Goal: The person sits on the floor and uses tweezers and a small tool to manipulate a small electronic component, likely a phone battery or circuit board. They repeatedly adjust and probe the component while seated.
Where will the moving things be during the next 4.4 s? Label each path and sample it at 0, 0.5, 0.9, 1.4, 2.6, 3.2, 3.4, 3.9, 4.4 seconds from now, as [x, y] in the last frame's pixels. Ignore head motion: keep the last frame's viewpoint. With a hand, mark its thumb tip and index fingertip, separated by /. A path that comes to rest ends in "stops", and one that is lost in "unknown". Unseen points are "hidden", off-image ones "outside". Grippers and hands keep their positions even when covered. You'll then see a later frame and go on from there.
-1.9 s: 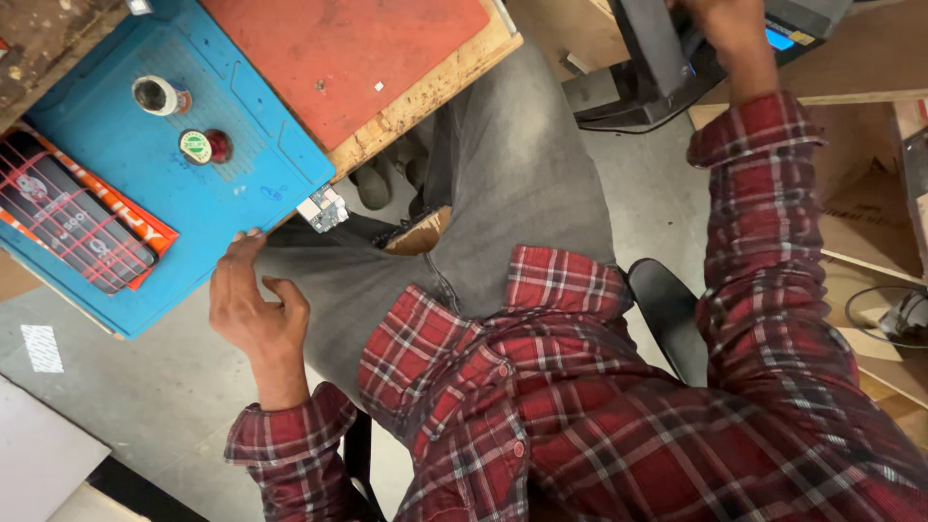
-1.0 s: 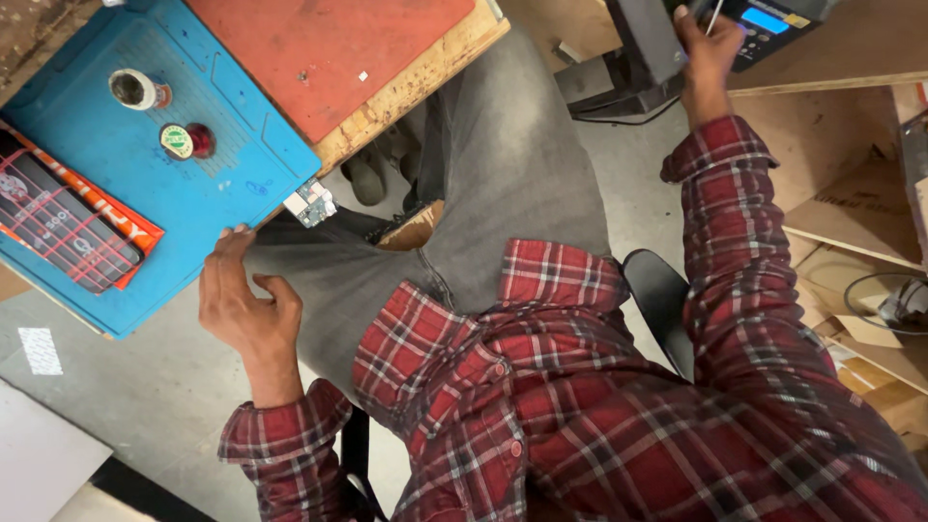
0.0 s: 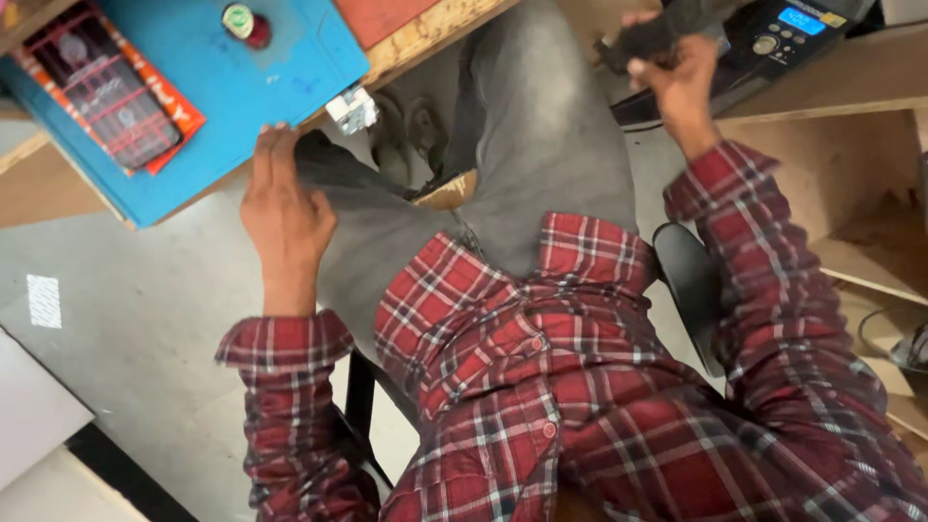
black hot air gun handpiece: [667, 29] [619, 69] [568, 111] [483, 158] [423, 139] [418, 133] [425, 136] [418, 137] [418, 138]
long metal tweezers: hidden hidden hidden [518, 140] [507, 54] [508, 49] [509, 47] [526, 11] outside
left hand: [305, 192]/[293, 129] [341, 208]/[330, 157] [480, 212]/[454, 145] [502, 191]/[472, 135] [427, 158]/[410, 125] [423, 156]/[406, 120] [429, 157]/[413, 121] [427, 164]/[413, 122] [426, 165]/[410, 124]

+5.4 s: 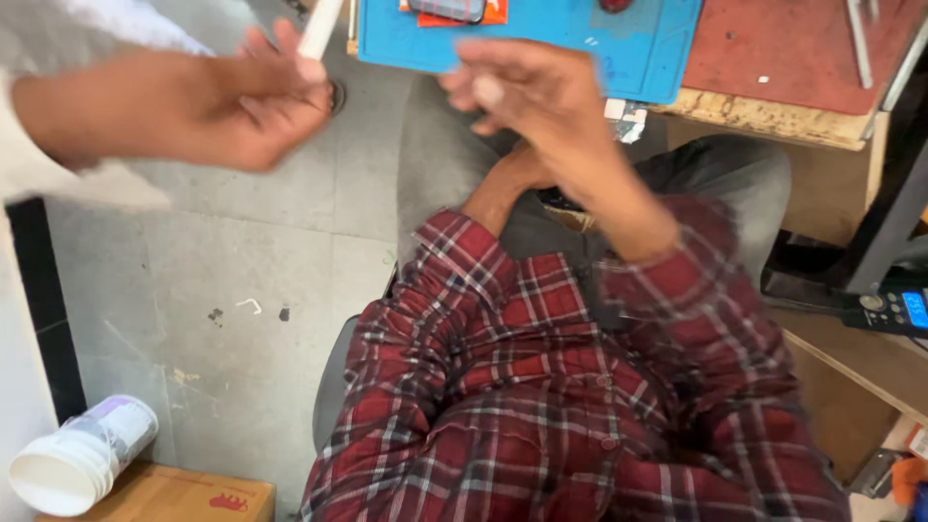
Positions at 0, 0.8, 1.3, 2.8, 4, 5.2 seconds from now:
long metal tweezers: hidden [798, 34] [830, 96] hidden hidden hidden
small white tool with bent wire tip: hidden hidden hidden [795, 102] [636, 170] [638, 168]
left hand: [557, 121]/[551, 99] [575, 172]/[589, 135] [574, 172]/[583, 137] [575, 172]/[572, 139] [579, 166]/[588, 122] [581, 165]/[592, 121]
right hand: [483, 85]/[466, 46] [791, 55]/[759, 32] [824, 116]/[824, 106] [807, 108]/[822, 99] [643, 183]/[640, 179] [649, 179]/[648, 183]

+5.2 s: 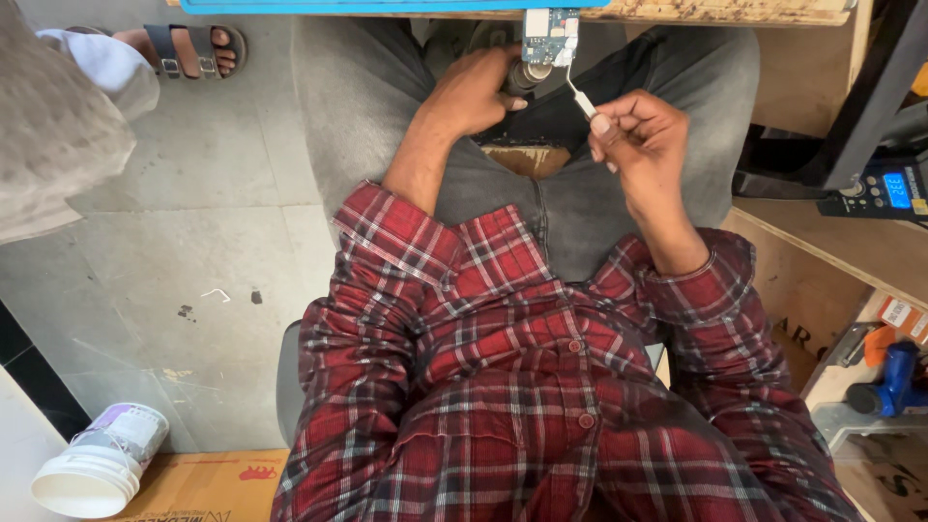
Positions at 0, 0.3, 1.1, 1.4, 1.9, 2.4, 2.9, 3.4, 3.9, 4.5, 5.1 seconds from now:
long metal tweezers: hidden hidden hidden hidden hidden hidden hidden hidden [617, 185] [624, 180] [631, 174]
right hand: [597, 115]/[596, 120] [595, 114]/[595, 117] [588, 116]/[587, 118] [588, 119]/[588, 119] [586, 116]/[585, 116] [598, 127]/[596, 127] [590, 116]/[589, 118] [589, 117]/[585, 119] [590, 124]/[587, 124] [853, 384]/[797, 383] [601, 122]/[597, 122]

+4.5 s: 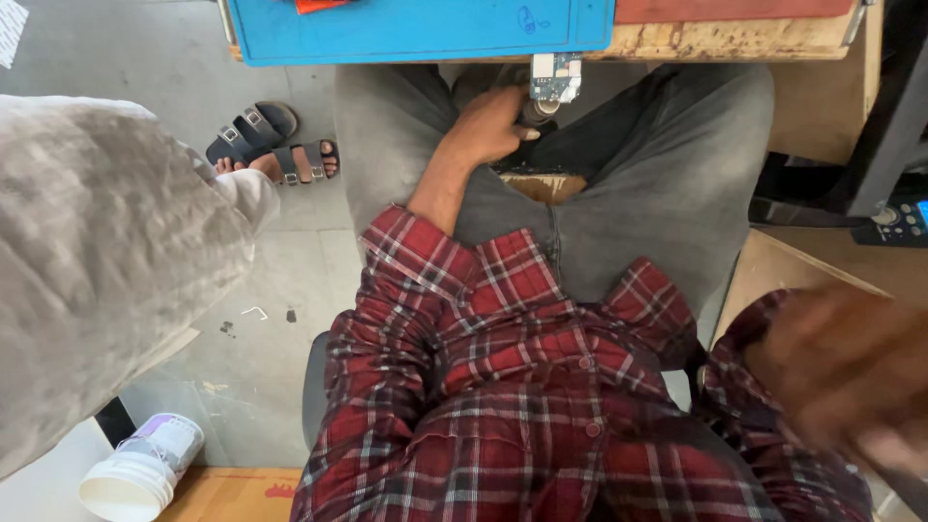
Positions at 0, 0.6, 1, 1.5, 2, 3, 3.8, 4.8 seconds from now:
right hand: [839, 381]/[790, 383] [609, 145]/[605, 145] stops

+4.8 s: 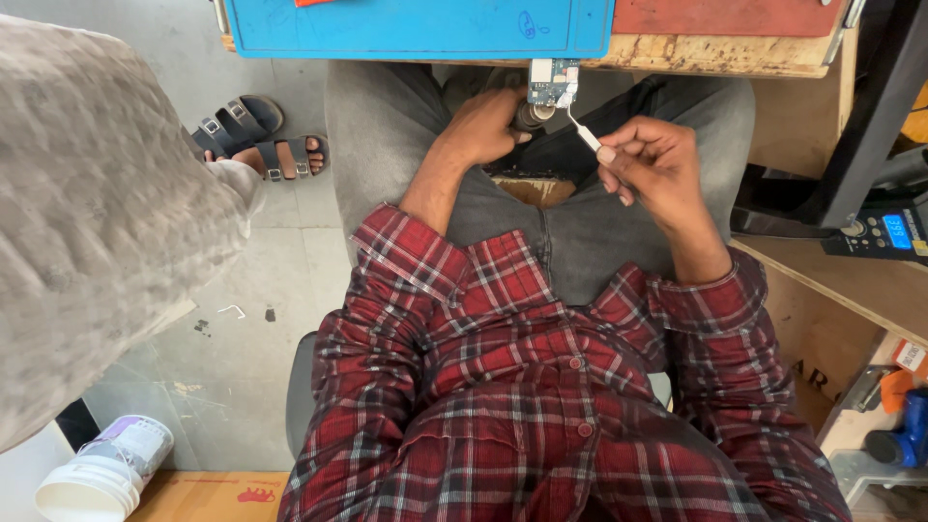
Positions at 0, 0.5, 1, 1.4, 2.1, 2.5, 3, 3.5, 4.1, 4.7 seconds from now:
long metal tweezers: hidden hidden hidden hidden hidden hidden hidden hidden [657, 113] [699, 95]
right hand: [603, 149]/[601, 149] [595, 151]/[592, 152] [592, 152]/[589, 150] [591, 152]/[587, 150] [590, 152]/[588, 151] [589, 152]/[586, 151] [590, 153]/[588, 152] [589, 158]/[586, 159] [630, 127]/[633, 113] [714, 66]/[741, 14]

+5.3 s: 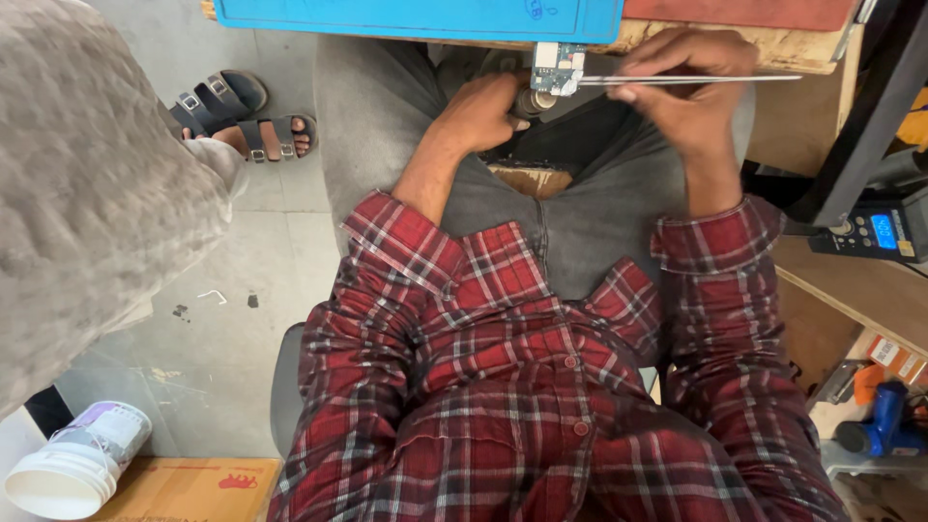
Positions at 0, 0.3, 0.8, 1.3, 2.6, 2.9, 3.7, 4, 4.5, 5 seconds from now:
long metal tweezers: [689, 80] [669, 93] stops
right hand: [620, 82]/[635, 71] [600, 97]/[616, 93] [595, 96]/[609, 89] [595, 95]/[609, 88] stops

